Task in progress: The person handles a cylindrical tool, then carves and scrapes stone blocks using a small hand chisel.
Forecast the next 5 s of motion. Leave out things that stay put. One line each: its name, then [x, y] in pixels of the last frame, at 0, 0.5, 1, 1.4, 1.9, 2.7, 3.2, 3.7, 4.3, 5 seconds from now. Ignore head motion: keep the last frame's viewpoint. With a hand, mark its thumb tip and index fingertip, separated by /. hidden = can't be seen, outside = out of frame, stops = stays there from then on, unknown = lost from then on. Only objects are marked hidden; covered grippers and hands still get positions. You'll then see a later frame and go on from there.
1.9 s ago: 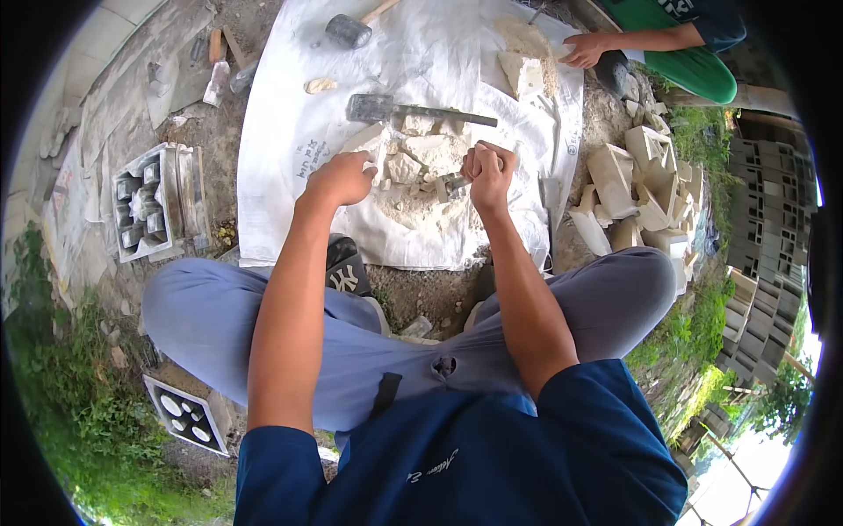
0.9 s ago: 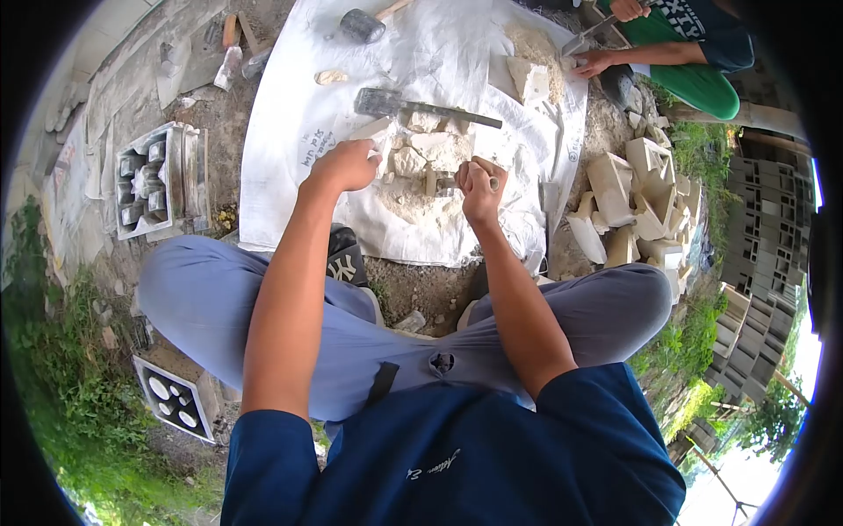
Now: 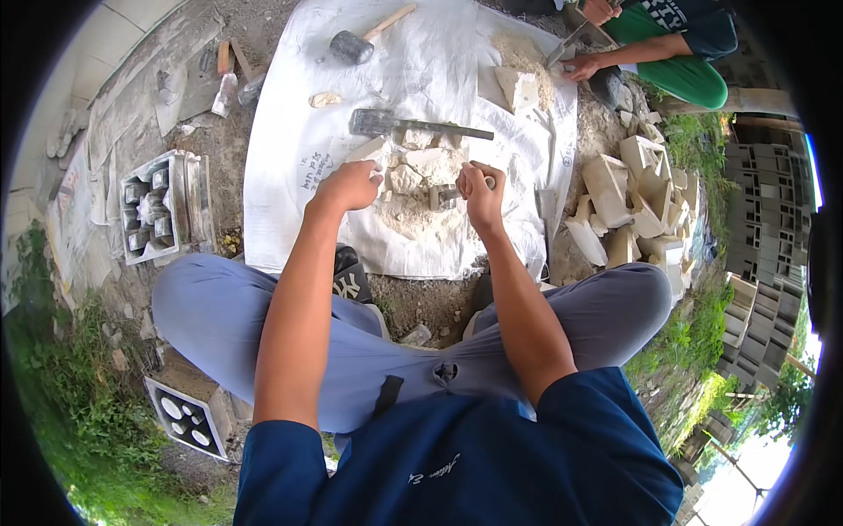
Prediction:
right hand: [467, 166]/[473, 195] [463, 166]/[469, 191] [466, 165]/[474, 193] [454, 170]/[460, 194] [467, 165]/[473, 193] [453, 167]/[459, 195] [457, 169]/[464, 198] [454, 173]/[460, 203] [440, 172]/[451, 198] [450, 175]/[451, 205]

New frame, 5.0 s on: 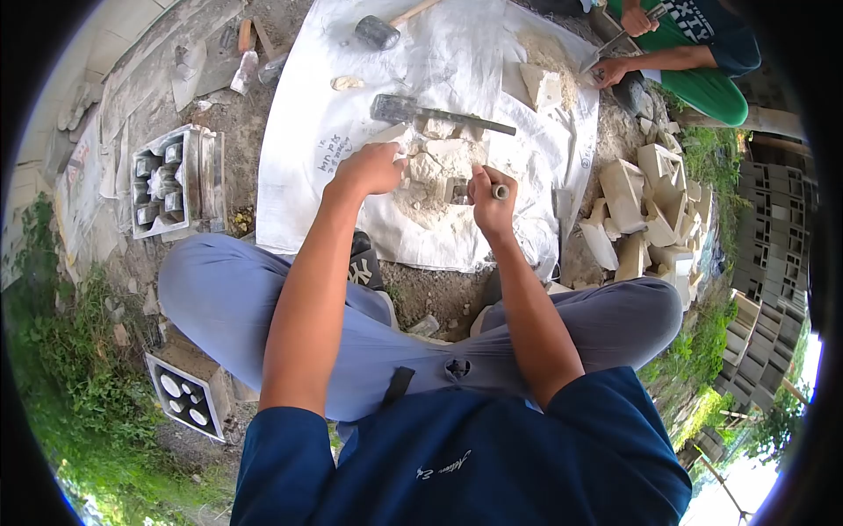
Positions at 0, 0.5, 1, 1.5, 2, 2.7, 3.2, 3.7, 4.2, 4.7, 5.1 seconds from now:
small metal hammer with pipe handle: [465, 191] [466, 188] [468, 190] [450, 195] [436, 197] [418, 202] [417, 200] [405, 205] [430, 201] [433, 199] [425, 200]
left hand: [402, 161]/[396, 150] [404, 161]/[395, 154] [403, 164]/[395, 156] [401, 162]/[392, 155] [387, 165]/[379, 156] [381, 167]/[373, 159] [383, 164]/[376, 155] stops
right hand: [474, 166]/[473, 196] [472, 165]/[477, 189] [473, 167]/[477, 192] [452, 173]/[462, 202] [438, 184]/[451, 207] [414, 184]/[428, 206] [417, 172]/[424, 202] [399, 190]/[419, 212] [435, 176]/[446, 209] [442, 179]/[450, 208] [426, 189]/[441, 212]

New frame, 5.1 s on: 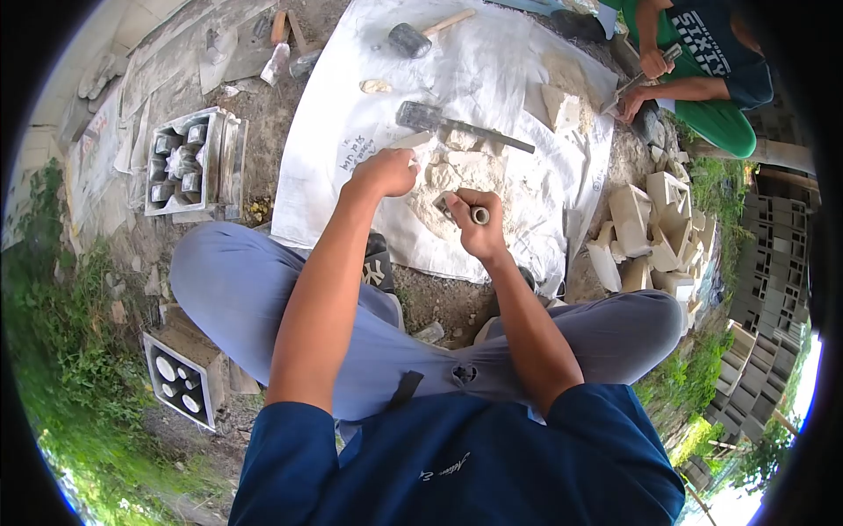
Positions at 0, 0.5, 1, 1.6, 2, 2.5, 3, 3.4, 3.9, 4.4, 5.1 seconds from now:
small metal hammer with pipe handle: [449, 205] [450, 208] [449, 205] [474, 204] [487, 206] [503, 202] [491, 209] [488, 209] [490, 209] [499, 207] [494, 222]
left hand: [415, 167]/[407, 157] [416, 165]/[408, 156] [415, 164]/[407, 155] [422, 165]/[413, 156] [424, 166]/[413, 157] [422, 169]/[414, 158] [424, 167]/[415, 158] [428, 167]/[416, 157] [427, 170]/[417, 160] [426, 171]/[417, 162] [441, 174]/[428, 163]
right hand: [451, 195]/[463, 218] [450, 204]/[467, 222] [478, 187]/[477, 216] [536, 172]/[503, 207] [549, 172]/[516, 209] [565, 177]/[529, 210] [547, 177]/[521, 208] [543, 175]/[522, 209] [531, 176]/[518, 210] [543, 173]/[527, 212] [531, 194]/[513, 226]

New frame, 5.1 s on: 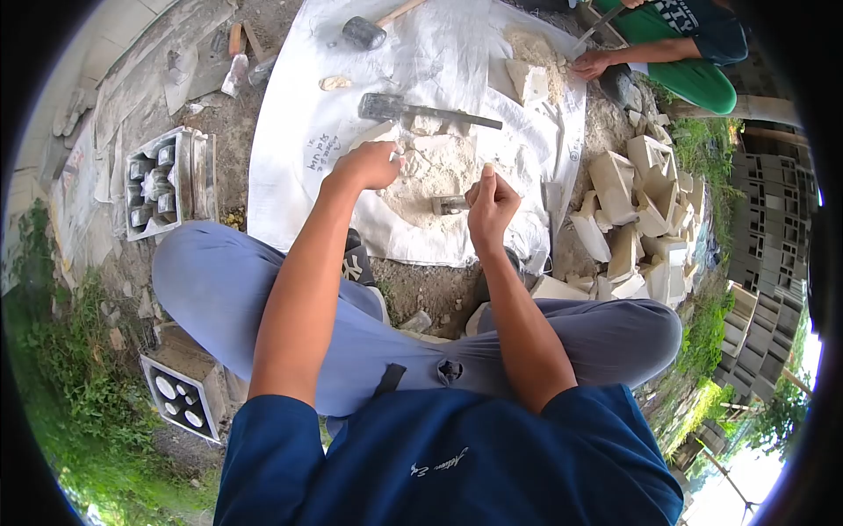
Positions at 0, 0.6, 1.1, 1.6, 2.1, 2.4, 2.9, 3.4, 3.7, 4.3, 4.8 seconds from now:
small metal hammer with pipe handle: [458, 203] [480, 214] [474, 225] [464, 223] [462, 221] [457, 214] [444, 212] [482, 193] [451, 191] [475, 187] [437, 192]
right hand: [494, 169]/[480, 204] [524, 179]/[505, 219] [513, 187]/[499, 225] [492, 184]/[485, 218] [496, 174]/[485, 209] [497, 174]/[486, 210] [468, 164]/[464, 199] [558, 134]/[548, 189] [471, 153]/[474, 185] [535, 124]/[527, 173] [464, 142]/[459, 177]

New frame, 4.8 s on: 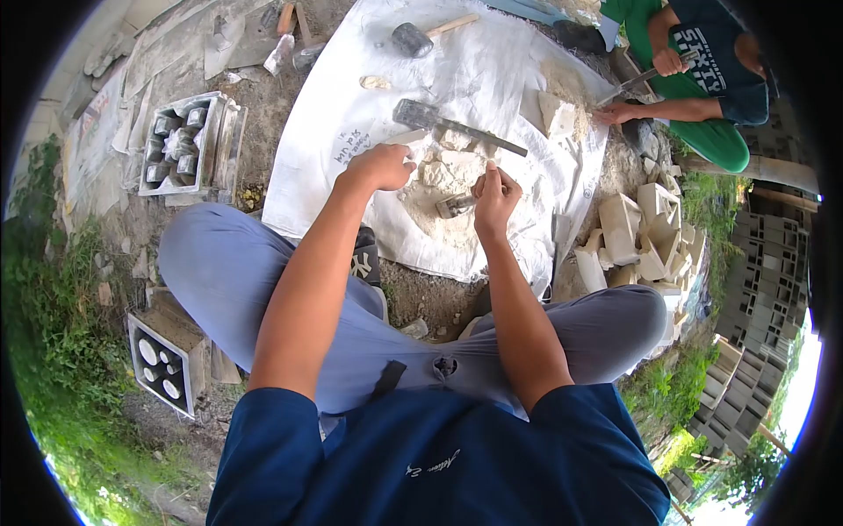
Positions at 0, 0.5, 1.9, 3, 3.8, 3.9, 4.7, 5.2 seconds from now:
small metal hammer with pipe handle: [464, 204] [453, 208] [459, 215] [446, 203] [444, 207] [439, 208] [427, 208] [424, 205]
left hand: [412, 166]/[405, 157] [407, 166]/[398, 156] [408, 168]/[398, 160] [394, 166]/[387, 156] stops
right hand: [497, 161]/[486, 194] [479, 169]/[470, 199] [480, 172]/[475, 205] [464, 157]/[461, 199] [465, 156]/[458, 198] [453, 166]/[450, 204] [435, 169]/[435, 202] [441, 168]/[441, 202]

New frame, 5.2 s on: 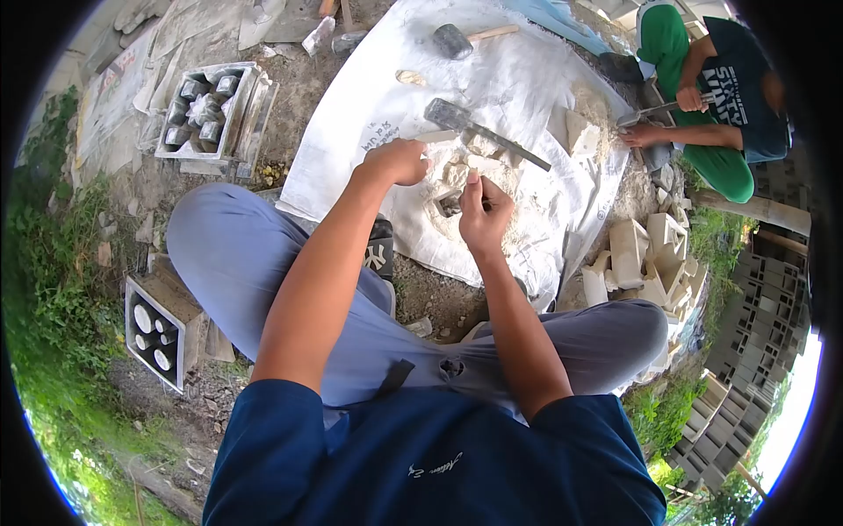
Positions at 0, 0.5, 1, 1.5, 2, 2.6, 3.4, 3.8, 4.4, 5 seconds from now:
small metal hammer with pipe handle: [456, 204] [455, 202] [467, 203] [484, 210] [496, 218] [478, 227] [477, 225] [493, 226] [492, 223] [499, 229]
left hand: [428, 163]/[421, 152] [424, 166]/[417, 154] [430, 167]/[423, 155] [438, 168]/[432, 156] [446, 168]/[438, 158] stops
right hand: [477, 170]/[472, 203] [471, 169]/[471, 199] [484, 170]/[479, 200] [511, 179]/[501, 211] [534, 191]/[520, 223] [514, 198]/[501, 226] [509, 199]/[499, 228] [534, 200]/[517, 229] [526, 188]/[517, 220] [532, 195]/[521, 229]

